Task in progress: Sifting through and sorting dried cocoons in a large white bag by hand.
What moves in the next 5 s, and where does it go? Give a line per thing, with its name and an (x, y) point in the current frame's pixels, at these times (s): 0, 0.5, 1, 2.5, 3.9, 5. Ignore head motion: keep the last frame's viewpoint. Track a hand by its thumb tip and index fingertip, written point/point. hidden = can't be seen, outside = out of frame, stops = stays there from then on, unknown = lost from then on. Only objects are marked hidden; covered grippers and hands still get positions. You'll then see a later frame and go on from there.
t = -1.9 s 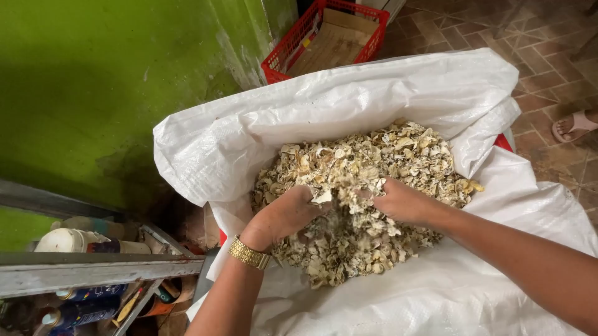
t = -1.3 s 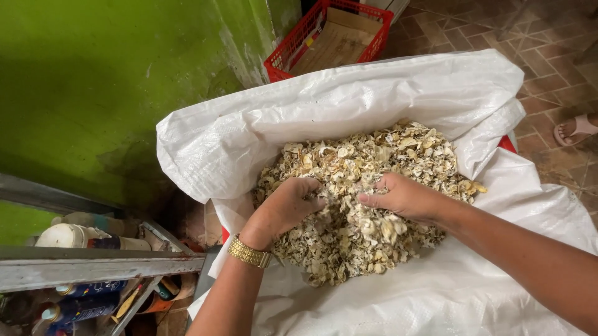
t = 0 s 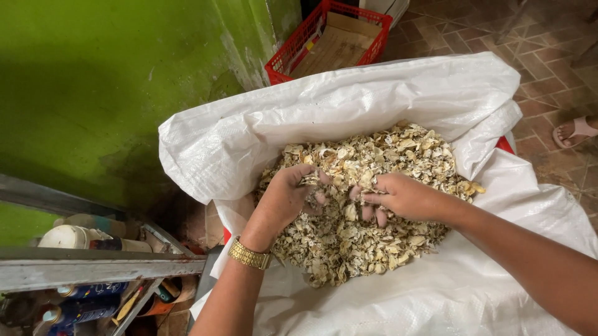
dried beige cocoon pieces: (346, 191) (356, 200) (361, 198) (344, 184) (327, 172) (330, 171)
left hand: (315, 184)/(332, 181) (326, 215)/(326, 215) (345, 178)/(340, 166) (350, 212)/(332, 221) (331, 193)/(320, 195) (341, 179)/(342, 181)
right hand: (365, 198)/(372, 216) (402, 178)/(400, 168) (378, 215)/(379, 214) (352, 184)/(373, 182) (336, 167)/(341, 170) (356, 173)/(336, 171)

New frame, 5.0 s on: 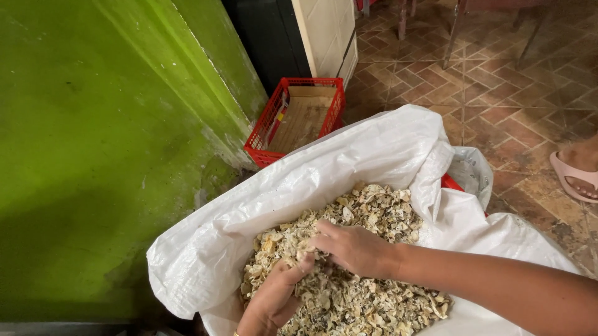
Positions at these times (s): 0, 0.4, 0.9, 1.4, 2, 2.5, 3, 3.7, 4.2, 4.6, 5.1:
dried beige cocoon pieces: (304, 250) (306, 252) (311, 254) (308, 256) (309, 261) (313, 259) (316, 261) (341, 265) (333, 250) (317, 249) (318, 256)
left hand: (314, 257)/(319, 255) (306, 258)/(306, 244) (312, 261)/(317, 270) (309, 268)/(311, 273) (317, 263)/(318, 273) (317, 260)/(319, 273) (301, 251)/(314, 267) (317, 264)/(302, 292) (324, 272)/(310, 290) (308, 285)/(305, 271) (302, 295)/(302, 260)
right hand: (329, 245)/(309, 249) (319, 254)/(337, 255) (321, 272)/(299, 247) (321, 270)/(317, 261) (328, 246)/(333, 265) (321, 258)/(329, 264) (329, 240)/(337, 247) (365, 225)/(387, 231) (365, 255)/(354, 251) (356, 268)/(345, 245) (350, 273)/(331, 230)

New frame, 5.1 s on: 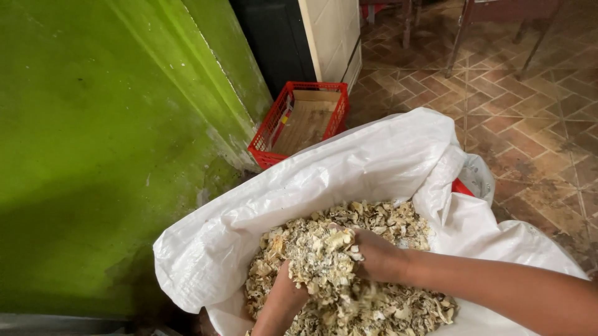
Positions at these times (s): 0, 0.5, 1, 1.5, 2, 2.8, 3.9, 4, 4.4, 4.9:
dried beige cocoon pieces: (322, 257) (320, 257) (320, 255) (314, 253) (320, 251) (308, 257) (327, 252) (330, 252) (311, 240) (306, 247)
left hand: (306, 294)/(306, 260) (290, 285)/(303, 297) (297, 275)/(305, 262) (309, 258)/(304, 264) (303, 267)/(306, 269) (293, 245)/(305, 246) (306, 246)/(301, 268) (313, 244)/(316, 260) (318, 255)/(298, 250) (287, 280)/(283, 291)
right hand: (355, 274)/(336, 231) (365, 274)/(336, 225) (368, 254)/(329, 223) (347, 243)/(326, 238) (332, 229)/(333, 227) (328, 261)/(312, 264) (353, 242)/(360, 243) (330, 240)/(344, 242) (312, 264)/(324, 252) (325, 254)/(332, 261)

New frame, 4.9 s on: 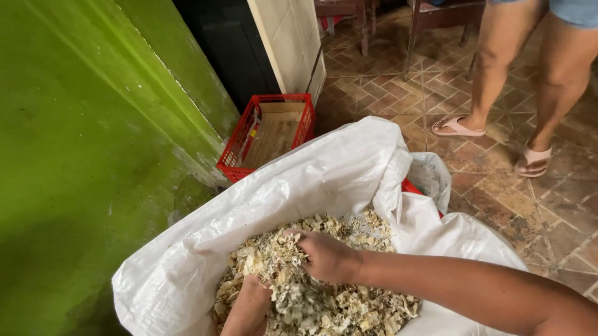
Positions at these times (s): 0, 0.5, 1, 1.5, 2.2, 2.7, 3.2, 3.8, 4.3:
dried beige cocoon pieces: (278, 259) (283, 253) (283, 257) (281, 266) (289, 263) (294, 262) (299, 280) (311, 280) (300, 274)
left hand: (264, 296)/(261, 307) (271, 256)/(255, 277) (259, 264)/(262, 255) (268, 277)/(269, 266) (260, 263)/(262, 282) (267, 268)/(271, 270) (275, 265)/(275, 277) (274, 287)/(258, 327) (288, 270)/(287, 289)
right hand: (293, 266)/(301, 272) (304, 255)/(309, 255) (323, 242)/(301, 239) (308, 244)/(301, 247) (299, 232)/(304, 222) (317, 232)/(302, 231) (313, 285)/(304, 290) (340, 265)/(362, 256) (297, 266)/(320, 257)

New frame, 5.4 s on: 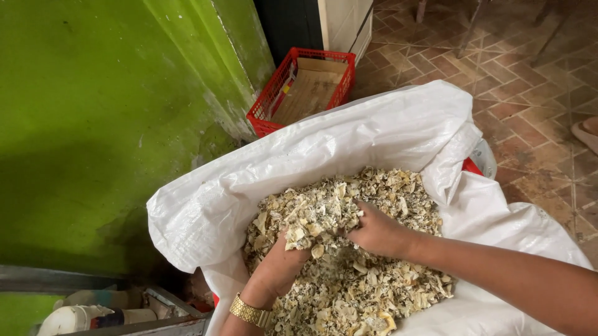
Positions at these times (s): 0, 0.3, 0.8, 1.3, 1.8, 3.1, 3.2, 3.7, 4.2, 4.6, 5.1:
dried beige cocoon pieces: (322, 217) (327, 219) (319, 223) (321, 226) (327, 221) (325, 222) (322, 222) (316, 227) (332, 236) (334, 242) (326, 231)
left hand: (315, 248)/(321, 231) (335, 246)/(336, 238) (311, 256)/(310, 254) (317, 256)/(318, 254) (305, 242)/(313, 228) (310, 227)/(306, 232) (319, 242)/(309, 215) (294, 233)/(304, 232) (284, 223)/(276, 238) (309, 236)/(286, 266) (322, 232)/(313, 245)
right hand: (340, 242)/(346, 212) (331, 235)/(335, 232) (354, 241)/(350, 234) (334, 232)/(342, 217) (346, 226)/(336, 192) (348, 226)/(331, 210) (354, 224)/(335, 213) (344, 226)/(336, 228) (366, 251)/(381, 258) (351, 240)/(381, 246) (327, 228)/(343, 233)

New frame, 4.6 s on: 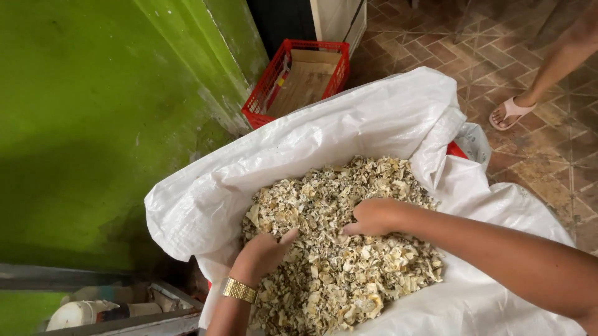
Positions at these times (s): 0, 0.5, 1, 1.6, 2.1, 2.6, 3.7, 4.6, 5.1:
dried beige cocoon pieces: (325, 235) (317, 225) (304, 208) (313, 215) (309, 210) (306, 213) (312, 227) (328, 235) (327, 221)
left hand: (301, 230)/(280, 260) (312, 225)/(306, 238) (308, 240)/(287, 238) (307, 244)/(298, 249) (317, 214)/(298, 227) (308, 236)/(310, 229) (300, 206)/(304, 223) (322, 248)/(293, 282) (331, 227)/(319, 252)
right hand: (342, 232)/(371, 237) (316, 221)/(335, 225) (311, 239)/(350, 248) (337, 233)/(349, 202) (330, 233)/(342, 227) (322, 200)/(341, 193) (362, 301)/(330, 287) (335, 241)/(362, 237) (319, 228)/(337, 242)

